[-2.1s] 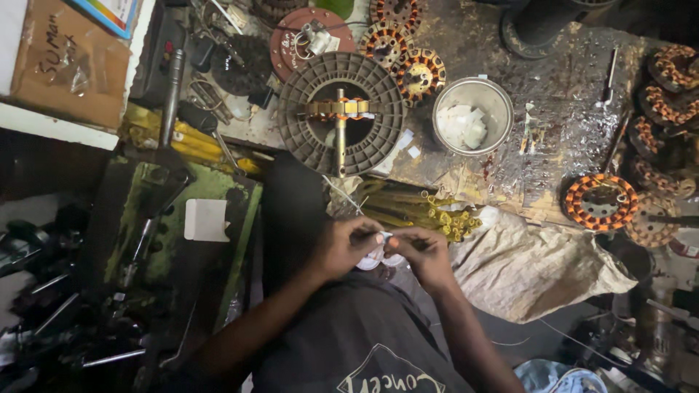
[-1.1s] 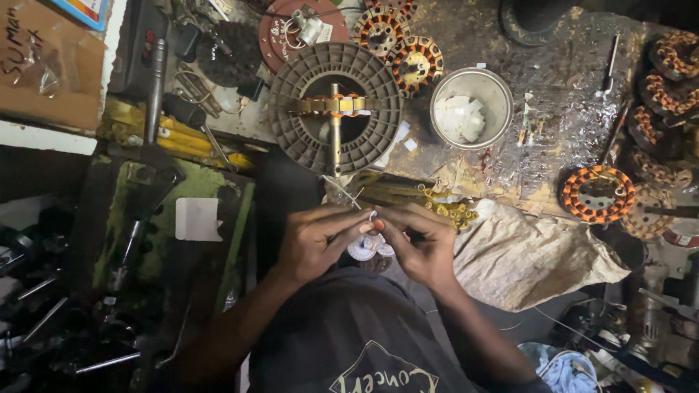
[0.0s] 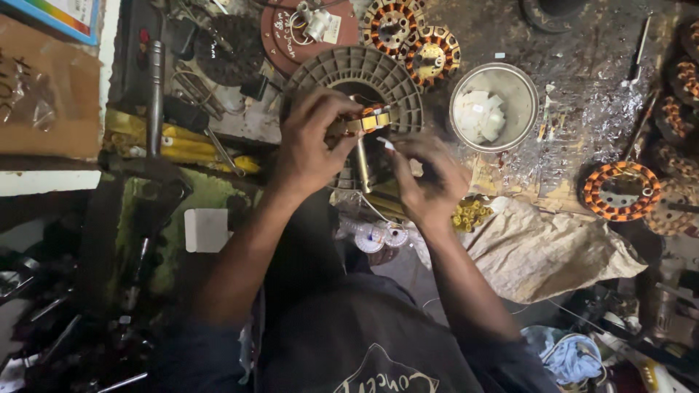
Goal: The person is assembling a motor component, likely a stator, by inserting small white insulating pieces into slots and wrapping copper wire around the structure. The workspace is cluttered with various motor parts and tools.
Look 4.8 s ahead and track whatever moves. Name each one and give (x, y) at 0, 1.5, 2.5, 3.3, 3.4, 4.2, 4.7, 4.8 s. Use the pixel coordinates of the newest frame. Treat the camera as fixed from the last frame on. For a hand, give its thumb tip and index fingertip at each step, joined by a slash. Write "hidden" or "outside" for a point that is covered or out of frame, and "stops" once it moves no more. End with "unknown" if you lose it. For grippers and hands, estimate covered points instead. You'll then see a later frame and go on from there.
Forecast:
small white insulating piece: (386, 143) (372, 136) (382, 140) (362, 136) (358, 132) hidden hidden hidden
left hand: (357, 133)/(354, 107) (357, 130)/(363, 108) (351, 131)/(356, 107) (347, 129)/(353, 106) (349, 124)/(354, 99) (344, 127)/(356, 100) (350, 125)/(359, 96) (352, 127)/(361, 94)
right hand: (397, 150)/(402, 147) (392, 143)/(387, 131) (387, 148)/(391, 142) (381, 147)/(378, 132) stops

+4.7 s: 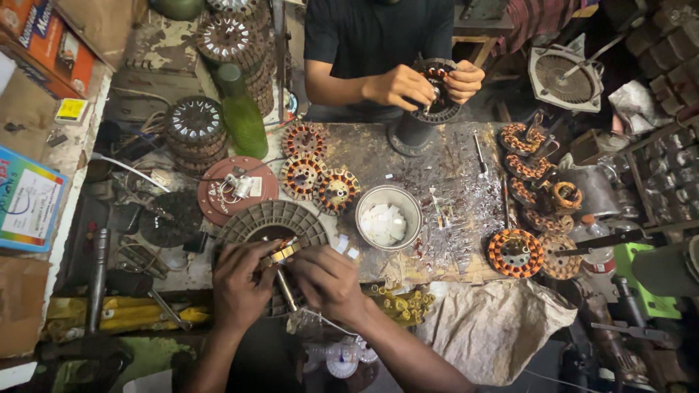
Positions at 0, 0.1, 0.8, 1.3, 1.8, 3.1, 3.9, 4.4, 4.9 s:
copper-wound stator with metal shaft: (277, 255) (277, 255) (277, 256) (278, 254) (282, 256) (290, 257) (297, 255) (283, 251) (269, 248)
small white insulating piece: hidden hidden hidden hidden hidden hidden hidden (360, 271) (360, 340)
left hand: (275, 262)/(276, 239) (276, 263)/(276, 238) (281, 272)/(278, 241) (281, 268)/(280, 241) (278, 267)/(274, 246) (289, 269)/(280, 244) (303, 260)/(289, 243) (386, 320)/(379, 302) (369, 349)/(360, 332)
right hand: (297, 272)/(295, 261) (298, 271)/(295, 260) (297, 262)/(295, 255) (293, 267)/(288, 259) (304, 257)/(299, 234) (299, 252)/(304, 231) (373, 287)/(365, 267) (356, 276)/(363, 267) (372, 344)/(368, 329)

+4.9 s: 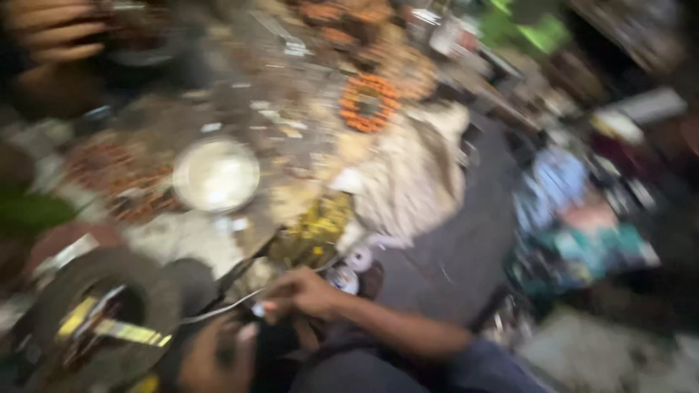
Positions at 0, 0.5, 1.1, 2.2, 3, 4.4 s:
copper-wound stator with metal shaft: (87, 322) (87, 322) (87, 322) (103, 323) (99, 325) (95, 330)
small white insulating piece: (259, 310) (252, 324) (217, 343) (95, 327) (77, 338) (74, 344)
left hand: (252, 321)/(239, 313) (246, 336)/(245, 324) (211, 357)/(204, 343) (88, 343)/(55, 339) (78, 345)/(51, 332) (85, 348)/(54, 332)
right hand: (271, 305)/(262, 295) (266, 320)/(262, 315) (227, 335)/(224, 333) (110, 320)/(100, 319) (96, 325)/(75, 332) (94, 337)/(68, 340)

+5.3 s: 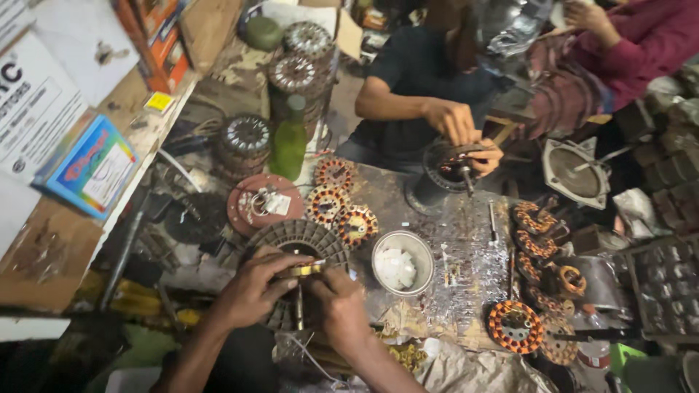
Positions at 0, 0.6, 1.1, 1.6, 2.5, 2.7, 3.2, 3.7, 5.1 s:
small white insulating piece: hidden hidden hidden hidden hidden hidden hidden (336, 314) (354, 360)
left hand: (296, 282)/(307, 258) (301, 285)/(296, 267) (301, 287)/(304, 259) (313, 295)/(307, 269) (306, 289)/(301, 264) (301, 283)/(296, 261) (299, 283)/(302, 257) (304, 306)/(270, 259) (344, 373)/(350, 354)
right hand: (312, 300)/(305, 278) (322, 285)/(315, 264) (321, 287)/(323, 260) (317, 286)/(326, 265) (321, 285)/(332, 266) (352, 323)/(358, 315) (355, 319)/(352, 288) (346, 320)/(347, 314) (357, 370)/(356, 358)

